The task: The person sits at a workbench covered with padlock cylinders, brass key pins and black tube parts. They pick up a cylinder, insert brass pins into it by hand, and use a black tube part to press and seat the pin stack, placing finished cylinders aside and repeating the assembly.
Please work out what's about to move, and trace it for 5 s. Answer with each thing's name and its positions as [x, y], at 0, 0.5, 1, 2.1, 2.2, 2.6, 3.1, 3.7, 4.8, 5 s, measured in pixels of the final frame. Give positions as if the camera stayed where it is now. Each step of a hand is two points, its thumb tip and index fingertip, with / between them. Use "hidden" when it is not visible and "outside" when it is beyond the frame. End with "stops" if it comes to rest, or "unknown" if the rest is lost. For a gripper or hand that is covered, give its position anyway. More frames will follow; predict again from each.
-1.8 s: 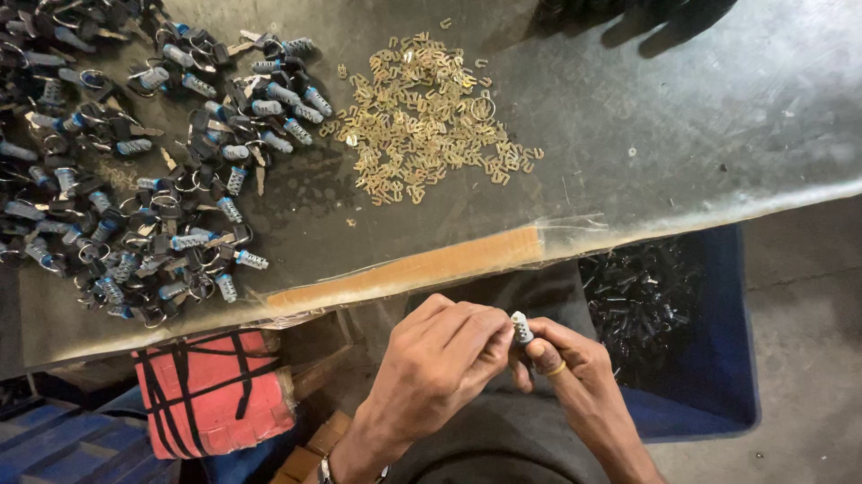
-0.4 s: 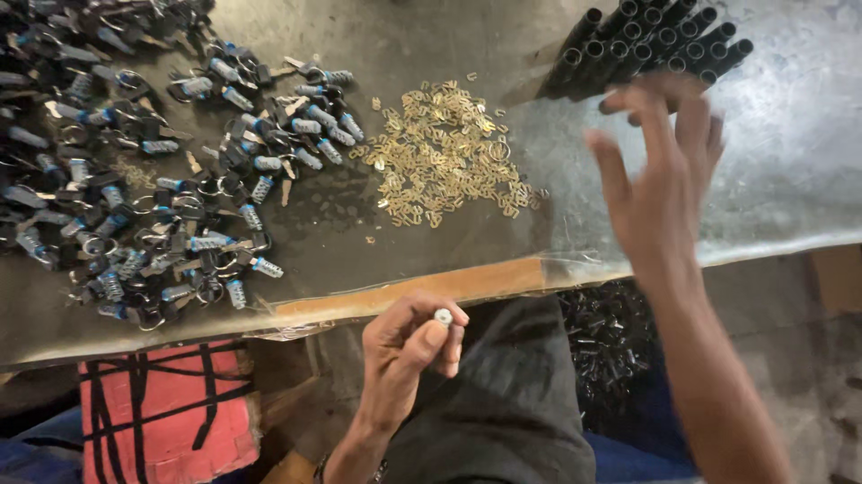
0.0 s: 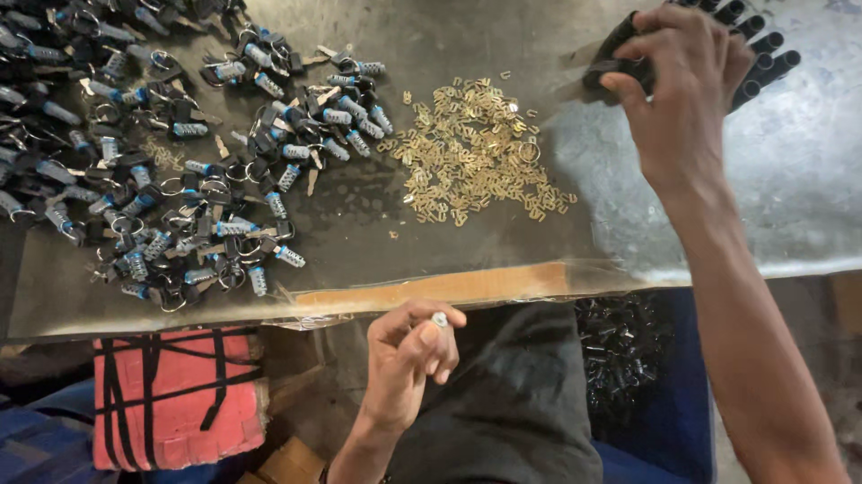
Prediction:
silver and blue lock cylinder with keys: [439, 321] [506, 329] [539, 355] [554, 398] hidden hidden hidden hidden hidden hidden
silver and blue lock cylinder with keys: [287, 254] [287, 254] [287, 254] [287, 254] [287, 254] [285, 251] [485, 322] [549, 333] [525, 349] [520, 354]
black tube housing: [620, 73] [628, 337] [619, 355] [589, 399] hidden hidden hidden hidden hidden hidden
small brass U-shaped clip: hidden hidden hidden hidden hidden hidden hidden [461, 256] [514, 350] [521, 351]
left hand: [435, 324]/[459, 319] [482, 334]/[519, 340] [522, 359]/[534, 400] [535, 411]/[527, 403] [566, 408]/[561, 400] [321, 275]/[337, 247] [482, 340]/[477, 297] [476, 314]/[461, 261] [503, 354]/[501, 345] [505, 361]/[506, 352]
right hand: [611, 85]/[629, 62] [654, 347]/[639, 313] [636, 376]/[601, 345] [574, 382]/[578, 383] [579, 367]/[582, 388] [673, 354]/[685, 357] [486, 362]/[492, 310] [556, 341]/[527, 336] [550, 360]/[508, 365] [549, 366]/[506, 376]

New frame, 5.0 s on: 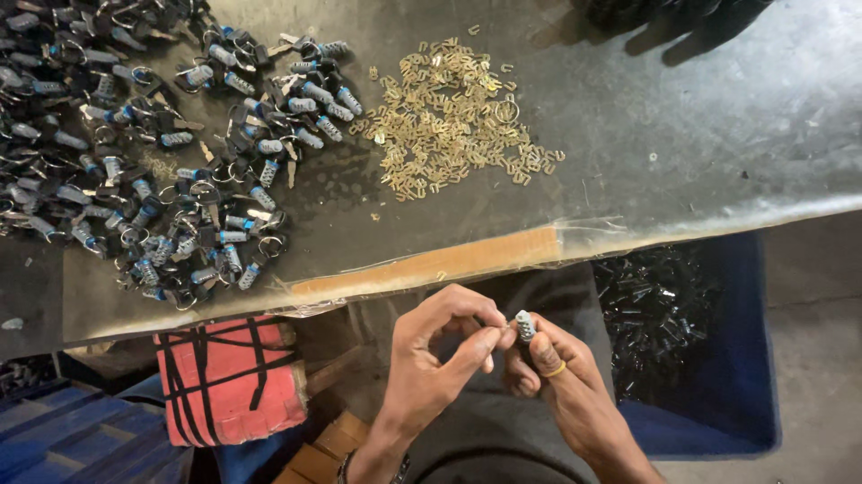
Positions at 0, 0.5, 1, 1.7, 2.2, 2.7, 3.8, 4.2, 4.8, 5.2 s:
silver and blue lock cylinder with keys: [524, 327] [526, 329] [530, 351] [493, 325] [496, 301] [546, 348] hidden hidden hidden hidden
silver and blue lock cylinder with keys: [248, 274] [248, 274] [248, 274] [248, 274] [248, 274] [248, 274] [248, 274] [248, 274] [332, 242] [524, 311]
black tube housing: hidden hidden hidden [763, 5] [672, 301] [593, 343] hidden hidden hidden hidden
small brass U-shaped clip: [440, 276] [440, 276] [440, 276] [440, 276] [440, 276] [440, 276] [439, 272] [408, 298] [440, 312] [463, 322]
left hand: [493, 335]/[493, 325] [506, 333]/[500, 323] [518, 355]/[522, 318] [498, 326]/[514, 313] [482, 313]/[508, 342] [526, 358]/[513, 372] [436, 296]/[427, 260] [398, 308]/[392, 305] [299, 332]/[297, 323] [454, 336]/[449, 316]
right hand: [543, 337]/[505, 350] [547, 336]/[508, 358] [534, 360]/[507, 370] [739, 39]/outside [719, 300]/[685, 266] [617, 339]/[605, 325] [703, 323]/[719, 309] [453, 284]/[455, 268] [338, 265]/[332, 236] [523, 328]/[532, 308]

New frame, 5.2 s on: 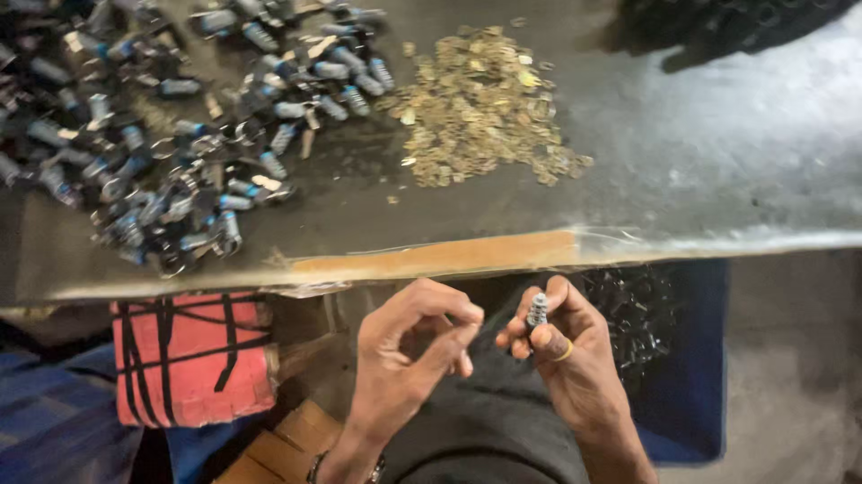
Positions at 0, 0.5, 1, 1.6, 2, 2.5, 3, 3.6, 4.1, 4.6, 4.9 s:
silver and blue lock cylinder with keys: [537, 312] [549, 330] [556, 326] [549, 328] [559, 349] [516, 330] [524, 297] [568, 329] [573, 333] hidden hidden
black tube housing: hidden hidden hidden hidden hidden [760, 24] [762, 249] [615, 322] [611, 336] [657, 361] hidden
small brass U-shaped clip: [480, 317] [547, 326] [544, 317] [552, 319] hidden hidden hidden hidden hidden hidden hidden
left hand: [474, 330]/[472, 310] [535, 332]/[532, 318] [530, 323]/[535, 307] [543, 334]/[547, 318] [564, 355]/[569, 328] [520, 334]/[518, 329] [507, 298]/[546, 292] [558, 335]/[545, 364] [547, 346]/[529, 343] [573, 364]/[579, 298] [253, 217]/[183, 124]
right hand: [539, 329]/[544, 309] [550, 349]/[565, 334] [559, 345]/[571, 331] [543, 348]/[567, 335] [565, 368]/[569, 348] [734, 29]/[789, 18] [781, 272]/[766, 238] [656, 320]/[628, 304] [621, 320]/[609, 321] [695, 336]/[674, 338] [715, 327]/[713, 324]

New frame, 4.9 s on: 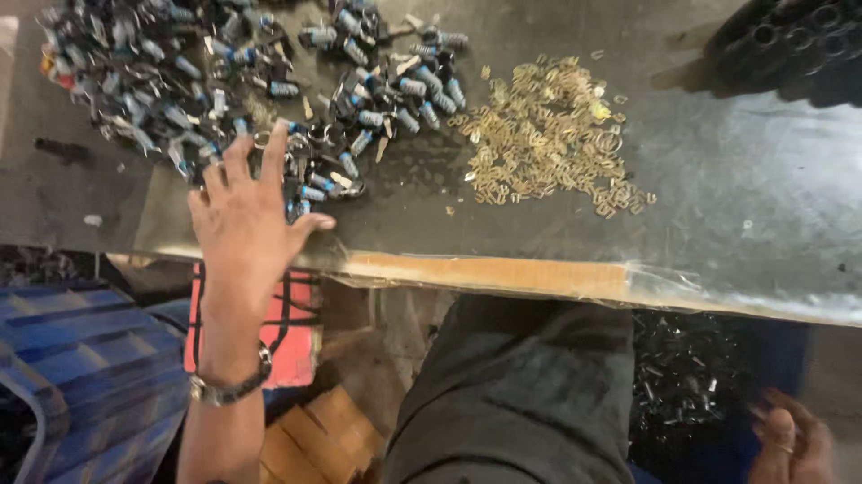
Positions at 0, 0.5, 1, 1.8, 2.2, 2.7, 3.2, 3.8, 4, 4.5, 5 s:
silver and blue lock cylinder with keys: hidden hidden [441, 221] [664, 424] [678, 405] [643, 361] [593, 349] [582, 366] [579, 373] [580, 376] [592, 378]
small brass U-shaped clip: hidden hidden hidden hidden [542, 297] [606, 349] [569, 349] [566, 360] [580, 361] hidden hidden
left hand: [324, 214]/[282, 129] [416, 203]/[396, 135] [444, 225]/[442, 214] [532, 266]/[509, 205] [538, 298]/[536, 287] [592, 352]/[594, 338] [556, 352]/[559, 341] [554, 363]/[555, 350] [565, 370]/[564, 357] [574, 380]/[574, 361] [574, 384]/[601, 380]
right hand: [781, 403]/[782, 400] [674, 366]/[665, 351] [559, 354]/[556, 342] [642, 417]/[616, 391] [663, 408]/[633, 370] [654, 374]/[608, 347] [595, 362]/[567, 327] [576, 387]/[572, 350] [578, 400]/[568, 364] [567, 403]/[570, 378] [576, 392]/[632, 327]

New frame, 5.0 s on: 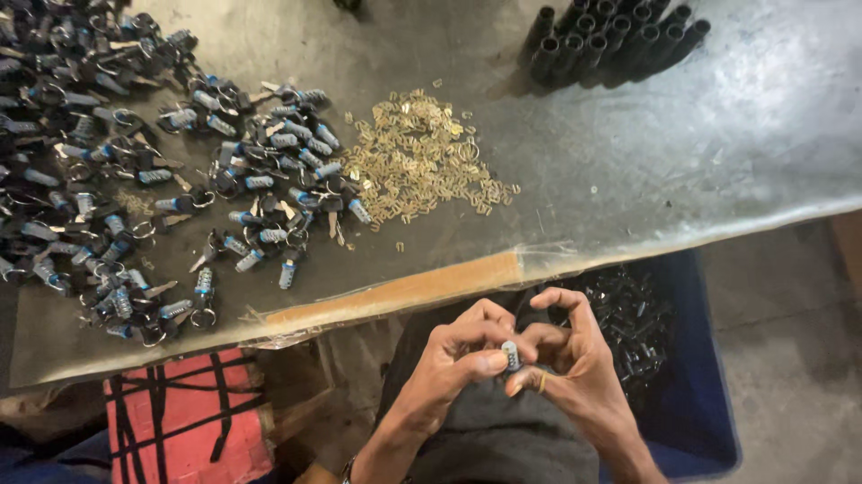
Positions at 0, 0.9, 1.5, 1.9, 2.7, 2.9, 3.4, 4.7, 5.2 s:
silver and blue lock cylinder with keys: [509, 356] [415, 308] [487, 349] [517, 352] hidden hidden hidden hidden hidden
silver and blue lock cylinder with keys: [287, 272] [287, 272] [287, 272] [287, 272] [287, 272] [287, 272] [449, 340] [523, 335] [514, 346]
black tube housing: hidden [579, 136] [567, 342] [550, 359] [620, 367] hidden hidden hidden hidden
small brass U-shaped clip: [400, 246] [400, 246] [400, 246] [400, 246] [400, 246] [400, 246] [400, 246] [465, 332] [497, 348]
left hand: [494, 366]/[518, 355] [411, 317]/[433, 309] [460, 345]/[480, 382] [498, 361]/[497, 392] [498, 374]/[492, 346] [295, 275]/[274, 269] [438, 344]/[420, 314] [461, 330]/[462, 326] [482, 350]/[480, 338]
right hand: [506, 375]/[535, 301] [588, 127]/[609, 99] [607, 330]/[578, 324] [576, 335]/[573, 337] [631, 341]/[622, 351] [648, 338]/[663, 331] [440, 344]/[431, 327] [524, 348]/[514, 345] [523, 355]/[517, 351]

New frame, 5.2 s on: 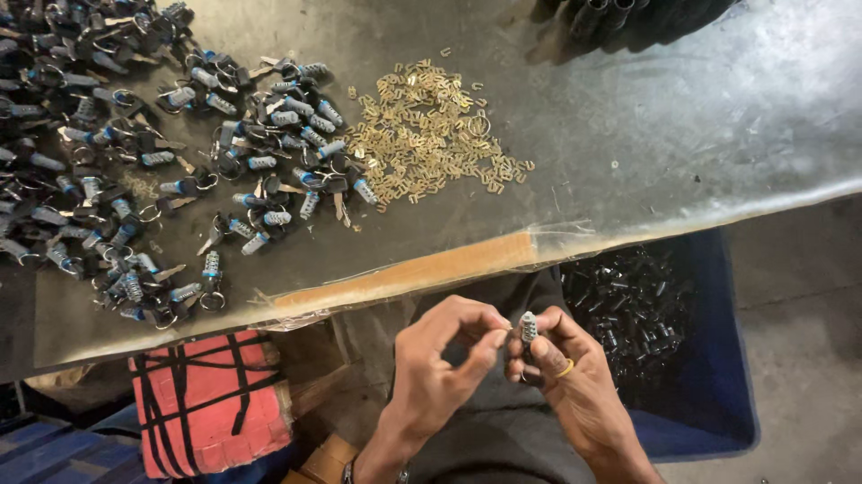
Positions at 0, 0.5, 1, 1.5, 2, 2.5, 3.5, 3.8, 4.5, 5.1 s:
silver and blue lock cylinder with keys: [528, 328] [525, 332] [511, 349] [463, 329] [492, 295] [491, 308] [540, 374] hidden hidden hidden
silver and blue lock cylinder with keys: [308, 204] [308, 204] [308, 204] [308, 204] [308, 204] [308, 204] [308, 204] [308, 204] [386, 220] [421, 249]
black tube housing: hidden hidden hidden [596, 7] [642, 259] [591, 319] [568, 371] [627, 364] hidden hidden
left hand: [495, 333]/[493, 321] [513, 341]/[509, 326] [509, 357]/[515, 338] [458, 330]/[460, 327] [461, 302]/[500, 280] [461, 315]/[477, 361] [534, 389]/[524, 377] [539, 381]/[529, 341] [351, 233]/[344, 235] [381, 254]/[385, 252]
right hand: [537, 338]/[531, 333] [531, 350]/[536, 343] [531, 378]/[539, 344] [598, 23]/outside [615, 270]/[633, 239] [611, 340]/[582, 280] [573, 334]/[571, 348] [644, 335]/[630, 341] [492, 331]/[451, 325] [431, 276]/[429, 265]

